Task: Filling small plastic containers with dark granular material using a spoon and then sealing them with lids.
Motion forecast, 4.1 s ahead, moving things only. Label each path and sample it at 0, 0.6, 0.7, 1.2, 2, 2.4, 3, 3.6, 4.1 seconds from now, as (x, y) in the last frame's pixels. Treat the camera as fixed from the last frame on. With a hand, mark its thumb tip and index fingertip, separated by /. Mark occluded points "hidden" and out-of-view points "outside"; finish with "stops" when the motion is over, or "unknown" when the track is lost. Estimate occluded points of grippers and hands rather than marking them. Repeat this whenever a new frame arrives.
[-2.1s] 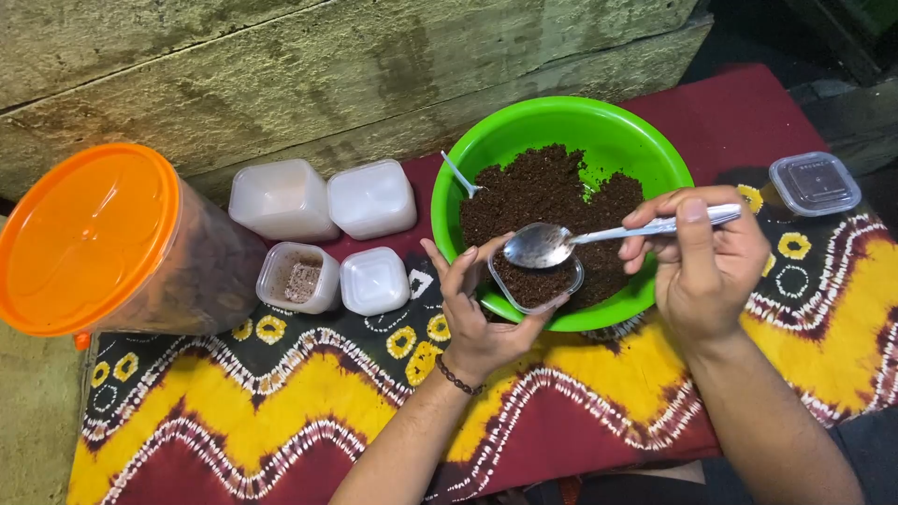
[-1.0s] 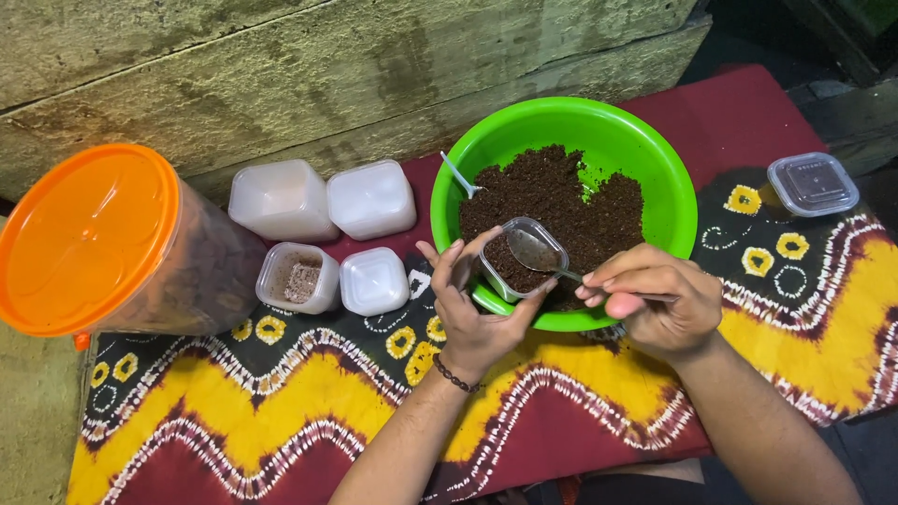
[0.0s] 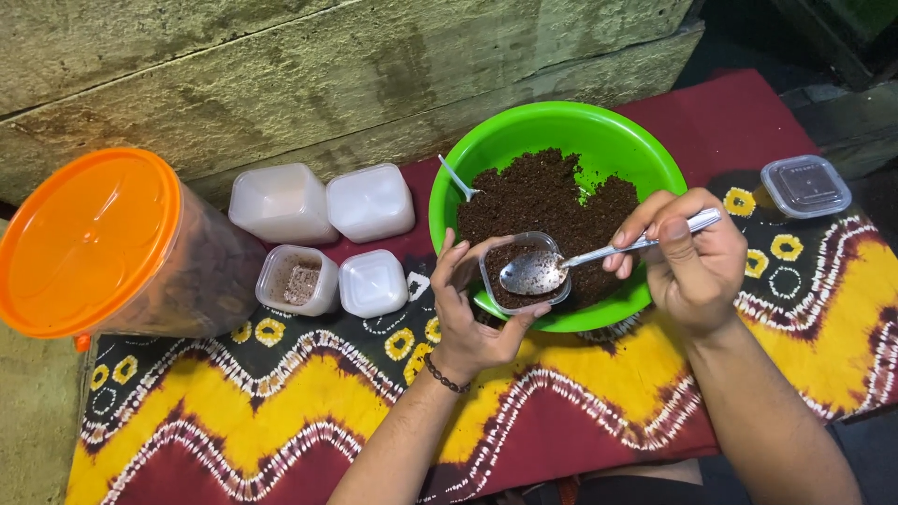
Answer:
metal spoon: (589, 257) (593, 253) (587, 251) (578, 253) (591, 253) (585, 272) (573, 281) (567, 283) (579, 275)
left hand: (544, 304)/(470, 245) (543, 292)/(455, 242) (543, 290)/(457, 242) (542, 288)/(459, 246) (547, 287)/(465, 243) (549, 288)/(465, 243) (546, 289)/(467, 250) (539, 285)/(471, 252) (548, 286)/(480, 253)
right hand: (668, 222)/(657, 235) (682, 223)/(662, 242) (673, 224)/(655, 239) (635, 238)/(629, 249) (654, 251)/(651, 253) (630, 296)/(634, 278) (601, 325)/(606, 303) (606, 326)/(605, 303) (640, 313)/(627, 291)

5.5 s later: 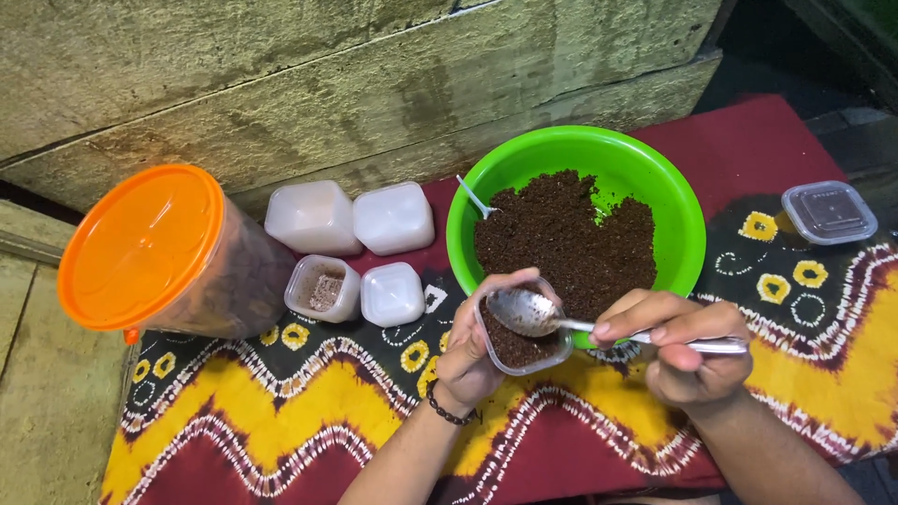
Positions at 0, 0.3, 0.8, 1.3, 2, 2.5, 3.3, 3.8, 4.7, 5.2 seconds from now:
metal spoon: (586, 327) (574, 332) (573, 343) (584, 334) (604, 334) (602, 331) (590, 305) (586, 299) (557, 263) (562, 277)
small clear container of dark granules: (523, 330) (515, 335) (514, 330) (517, 326) (536, 342) (537, 331) (530, 314) (527, 307) (471, 266) (461, 254)
left hand: (483, 336)/(535, 275) (473, 333)/(540, 288) (467, 332)/(540, 289) (467, 315)/(547, 292) (487, 331)/(564, 305) (487, 331)/(557, 288) (516, 348)/(520, 266) (521, 344)/(509, 266) (480, 294)/(433, 247) (466, 288)/(413, 242)
right hand: (678, 358)/(661, 340) (651, 364)/(634, 350) (653, 376)/(639, 360) (674, 339)/(648, 333) (686, 337)/(688, 326) (698, 331)/(672, 325) (682, 329)/(664, 317) (671, 307)/(655, 301) (581, 280)/(562, 286) (570, 311)/(556, 305)

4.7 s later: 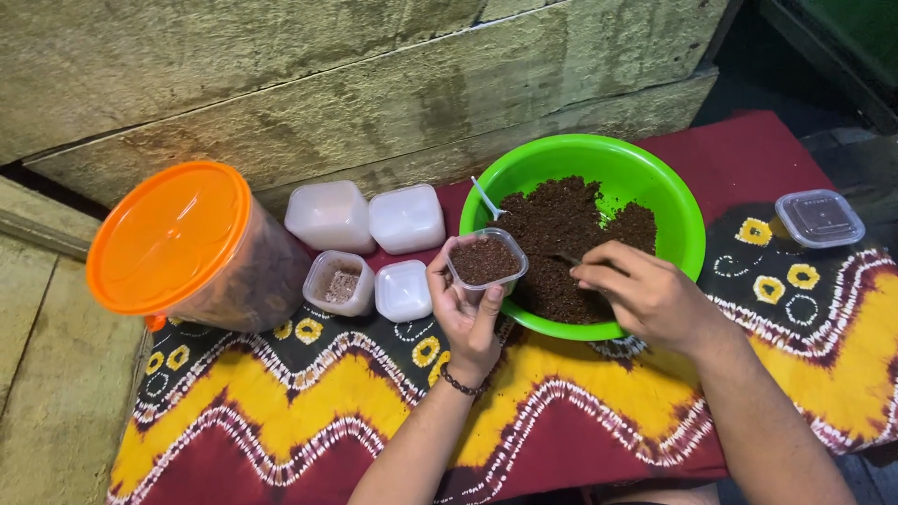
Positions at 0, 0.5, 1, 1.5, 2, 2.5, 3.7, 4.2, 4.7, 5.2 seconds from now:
metal spoon: (567, 261) (572, 275) (588, 296) stops
small clear container of dark granules: (485, 262) (478, 250) (510, 383) (488, 409) (483, 394) stops
stack of clear plastic lids: (403, 290) (403, 290) (403, 290) (403, 290) (403, 290) (403, 290) (393, 299) (395, 296) (396, 292) (438, 287)
left hand: (497, 285)/(452, 243) (485, 279)/(434, 236) (513, 442)/(475, 355) (484, 464)/(441, 381) (475, 445)/(434, 365) (370, 342)/(314, 308) (357, 320)/(295, 300) (357, 322)/(293, 300) (354, 323)/(279, 307) (411, 386)/(345, 247)
right hand: (592, 275)/(574, 280) (580, 304)/(567, 298) (542, 444)/(558, 363) (507, 454)/(499, 358) (508, 432)/(493, 349) (504, 434)/(494, 360) (403, 329)/(364, 277) (409, 332)/(374, 267) (405, 336)/(377, 255) (433, 369)/(412, 225)

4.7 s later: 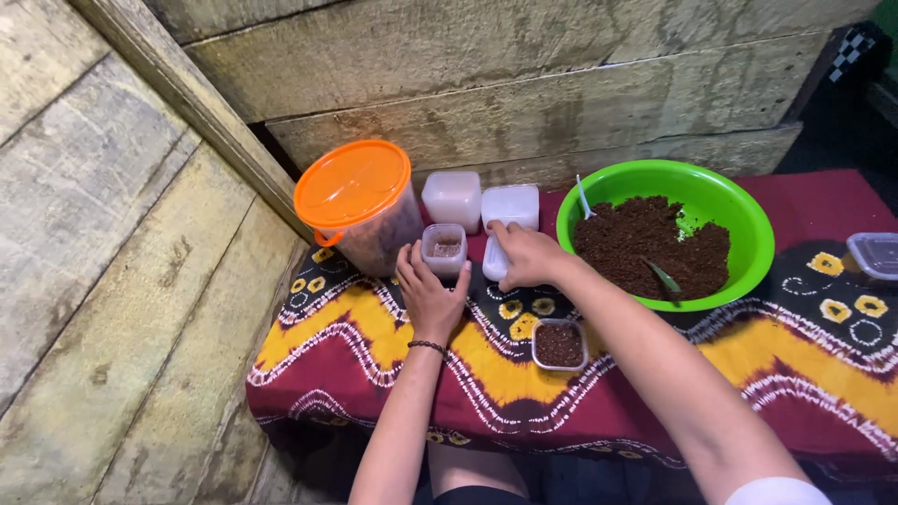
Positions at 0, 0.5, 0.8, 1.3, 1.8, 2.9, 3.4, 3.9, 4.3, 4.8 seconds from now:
stack of clear plastic lids: (498, 258) (563, 217) (625, 214) (642, 192) (628, 182) (611, 164) (583, 169) (549, 202) (519, 233) (518, 247)
clear square plastic lid: hidden hidden hidden hidden hidden (670, 166) (660, 187) (603, 206) (554, 218) (540, 231)
left hand: (467, 267)/(419, 242) (542, 261)/(504, 180) (624, 268)/(605, 151) (655, 244)/(650, 121) (649, 227)/(638, 139) (633, 201)/(611, 123) (601, 213)/(549, 121) (561, 244)/(518, 173) (515, 267)/(525, 199) (507, 281)/(525, 207)
right hand: (502, 289)/(491, 225) (552, 264)/(558, 165) (599, 264)/(630, 148) (621, 250)/(651, 145) (629, 239)/(648, 127) (646, 234)/(668, 118) (630, 190)/(618, 153) (571, 207)/(571, 178) (530, 234)/(538, 206) (521, 248)/(529, 220)

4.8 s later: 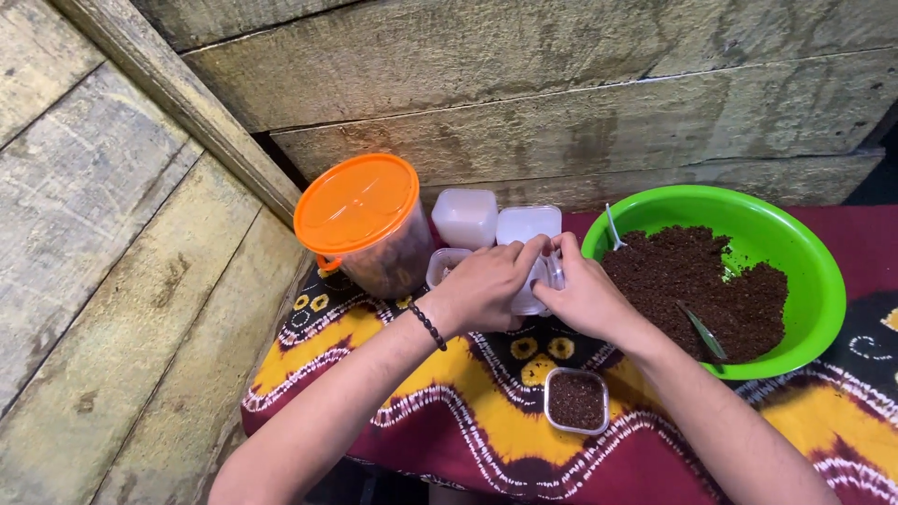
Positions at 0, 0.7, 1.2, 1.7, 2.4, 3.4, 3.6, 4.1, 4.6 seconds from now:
stack of clear plastic lids: (529, 286) (519, 285) (515, 284) (517, 283) (507, 281) stops
clear square plastic lid: (556, 269) (627, 247) (639, 244) (642, 240) (608, 287) (574, 409) (574, 407) stops
left hand: (515, 323)/(540, 240) (508, 311)/(529, 262) (502, 317)/(522, 262) (526, 316)/(528, 249) (597, 346)/(556, 230) (564, 448)/(571, 394) (564, 442)/(571, 391) (563, 422)/(575, 385) (562, 429)/(580, 399)
right hand: (532, 288)/(544, 254) (580, 249)/(599, 213) (607, 232)/(614, 208) (661, 222)/(625, 199) (636, 380)/(601, 216) (578, 443)/(577, 388) (582, 438)/(580, 387) stops

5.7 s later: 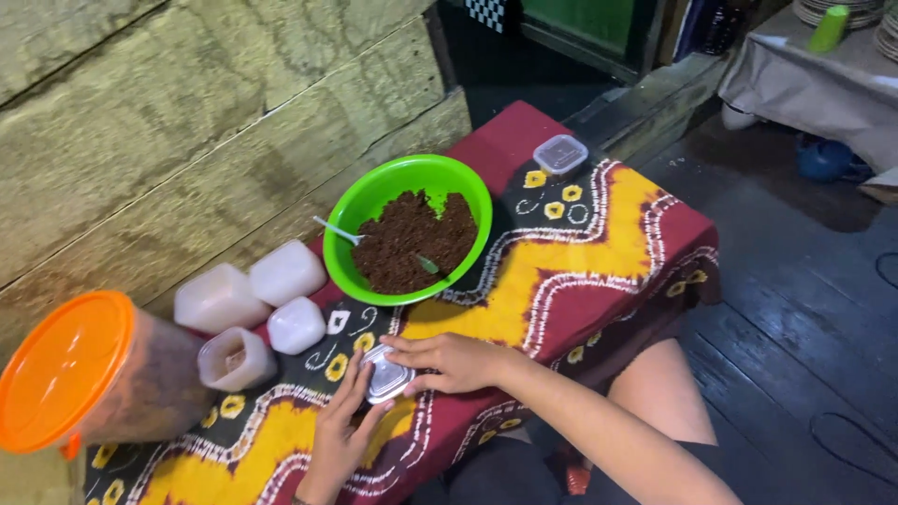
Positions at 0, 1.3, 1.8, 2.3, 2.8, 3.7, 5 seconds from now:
small clear container of dark granules: (387, 376) (594, 200) (594, 190) (593, 191) (592, 187) stops
clear square plastic lid: (386, 373) (594, 198) (594, 190) (593, 192) (592, 188) stops
left hand: (389, 405)/(374, 362) (605, 228)/(589, 190) (597, 212)/(587, 183) (591, 209)/(583, 183) (593, 202)/(581, 180) (588, 206)/(579, 181) (574, 213)/(578, 187)
right hand: (409, 389)/(380, 356) (606, 220)/(598, 189) (610, 212)/(601, 191) (611, 219)/(614, 197) (612, 218)/(615, 195) (602, 216)/(606, 194) (588, 222)/(577, 194)

